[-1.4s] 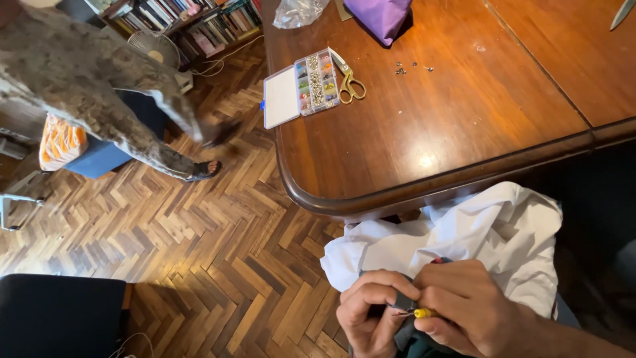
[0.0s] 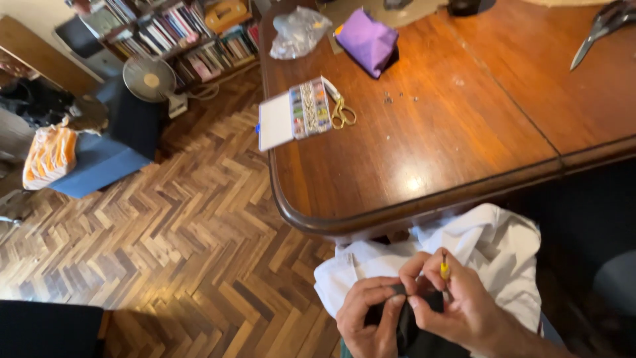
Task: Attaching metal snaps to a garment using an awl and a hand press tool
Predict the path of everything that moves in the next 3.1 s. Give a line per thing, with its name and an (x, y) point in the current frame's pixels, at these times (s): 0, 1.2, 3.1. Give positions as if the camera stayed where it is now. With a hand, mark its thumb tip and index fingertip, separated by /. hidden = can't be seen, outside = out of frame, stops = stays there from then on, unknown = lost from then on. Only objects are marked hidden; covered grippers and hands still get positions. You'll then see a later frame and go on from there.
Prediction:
yellow-handled awl: (445, 270) (407, 57) (431, 281)
white, grey and red garment: (437, 273) (419, 285) (439, 275)
left hand: (399, 288)/(397, 290) (409, 302)/(399, 302) (382, 313)/(393, 311)
right hand: (413, 296)/(441, 288) (402, 88)/(411, 75) (406, 328)/(437, 298)

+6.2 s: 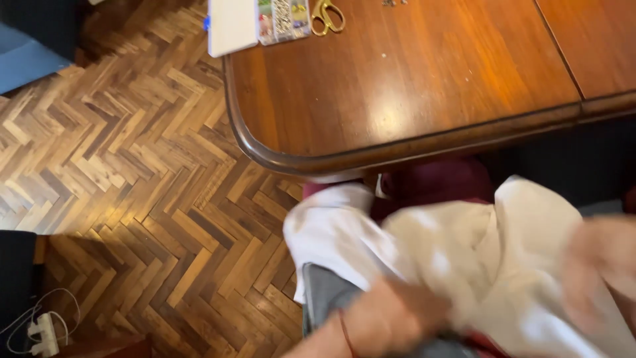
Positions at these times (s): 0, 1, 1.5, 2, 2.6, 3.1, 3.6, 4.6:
yellow-handled awl: hidden (443, 185) (453, 150) (385, 133) (521, 90) (348, 145) (362, 188) (327, 204)
white, grey and red garment: (447, 268) (416, 285) (430, 275) (428, 273) (425, 261) (418, 294) (382, 284) (396, 260)
left hand: (425, 296)/(430, 299) (246, 302)/(245, 282) (377, 262)/(309, 170) (277, 284)/(308, 264) (244, 255)/(221, 241) (238, 244)/(254, 221) (111, 305)/(99, 257) (194, 291)/(182, 271)

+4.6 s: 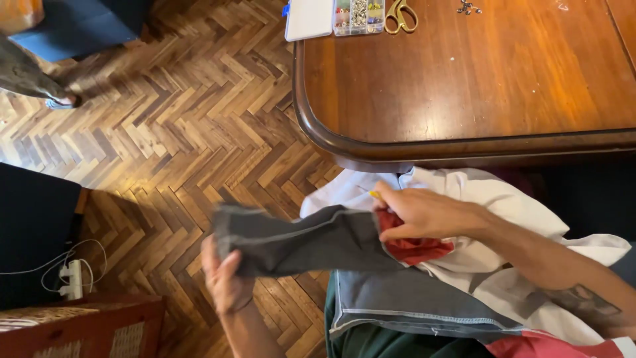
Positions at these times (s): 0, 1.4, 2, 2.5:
yellow-handled awl: (376, 195) (345, 209) (383, 171) (538, 114)
white, grey and red garment: (437, 259) (382, 286) (381, 286) (411, 262)
left hand: (238, 255)/(230, 235) (232, 291)/(236, 224) outside outside
right hand: (379, 243)/(373, 202) (310, 258)/(341, 227) (386, 253)/(411, 210) (532, 132)/(554, 141)

